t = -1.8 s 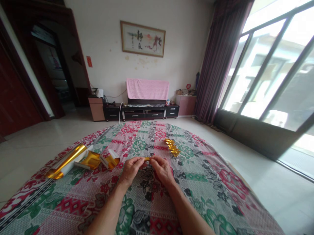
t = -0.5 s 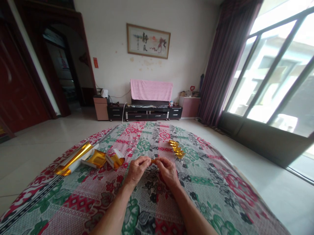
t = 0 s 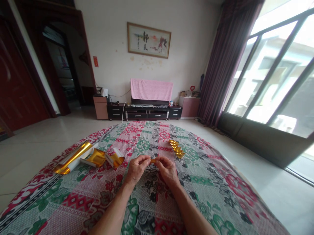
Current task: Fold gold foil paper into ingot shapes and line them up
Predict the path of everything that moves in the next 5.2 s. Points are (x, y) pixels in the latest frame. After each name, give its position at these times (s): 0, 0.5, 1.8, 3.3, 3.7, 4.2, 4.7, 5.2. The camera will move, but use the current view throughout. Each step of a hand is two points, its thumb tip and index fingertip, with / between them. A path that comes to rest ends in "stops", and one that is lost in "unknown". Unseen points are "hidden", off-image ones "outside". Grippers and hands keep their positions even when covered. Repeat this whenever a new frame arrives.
left hand: (150, 160)/(151, 158) (150, 160)/(151, 158) (152, 162)/(153, 158) (153, 164)/(153, 166) (152, 163)/(153, 166) (152, 164)/(153, 166) (152, 164)/(153, 167) (151, 164)/(150, 160)

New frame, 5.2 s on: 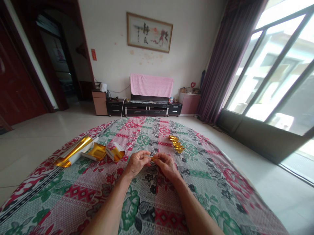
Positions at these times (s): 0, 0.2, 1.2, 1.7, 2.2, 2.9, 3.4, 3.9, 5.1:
left hand: (151, 158)/(151, 154) (150, 157)/(150, 153) (147, 152)/(148, 151) (147, 154)/(149, 148) (146, 156)/(150, 154) (149, 155)/(148, 154) (148, 155)/(149, 157) (148, 154)/(148, 154) (150, 155)/(153, 151)

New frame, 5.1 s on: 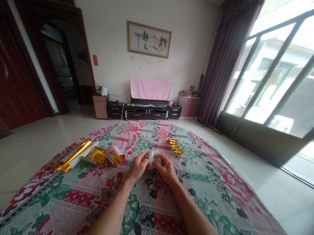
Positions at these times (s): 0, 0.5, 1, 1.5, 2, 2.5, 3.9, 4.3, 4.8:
right hand: (155, 163)/(155, 157) (156, 163)/(158, 150) (159, 158)/(161, 149) (157, 157)/(158, 150) (157, 158)/(158, 152) (159, 157)/(157, 154) (156, 159)/(154, 163) (156, 159)/(154, 164) (158, 163)/(155, 165)

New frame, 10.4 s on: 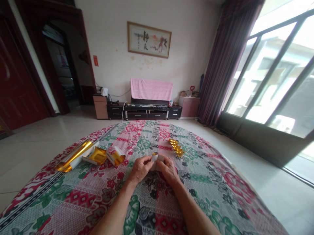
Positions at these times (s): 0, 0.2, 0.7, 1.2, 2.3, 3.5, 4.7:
small gold foil sheet with white back: (156, 162) (156, 162) (155, 163) (155, 159) (157, 155) (152, 162) (152, 163)
left hand: (154, 162)/(156, 160) (153, 160)/(156, 161) (151, 158)/(153, 155) (148, 155)/(150, 150) (154, 161)/(152, 149) (149, 158)/(147, 148) (151, 160)/(152, 161)
right hand: (158, 161)/(155, 159) (160, 160)/(155, 159) (159, 160)/(156, 158) (160, 158)/(159, 156) (161, 156)/(164, 151) (155, 161)/(154, 154) (157, 161)/(156, 153)

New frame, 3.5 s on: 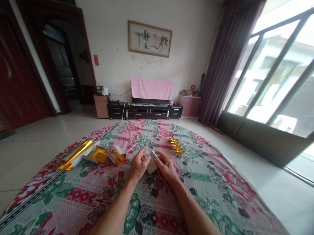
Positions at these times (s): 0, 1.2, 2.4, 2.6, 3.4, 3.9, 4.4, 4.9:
left hand: (150, 157)/(147, 147) (152, 158)/(152, 160) unknown

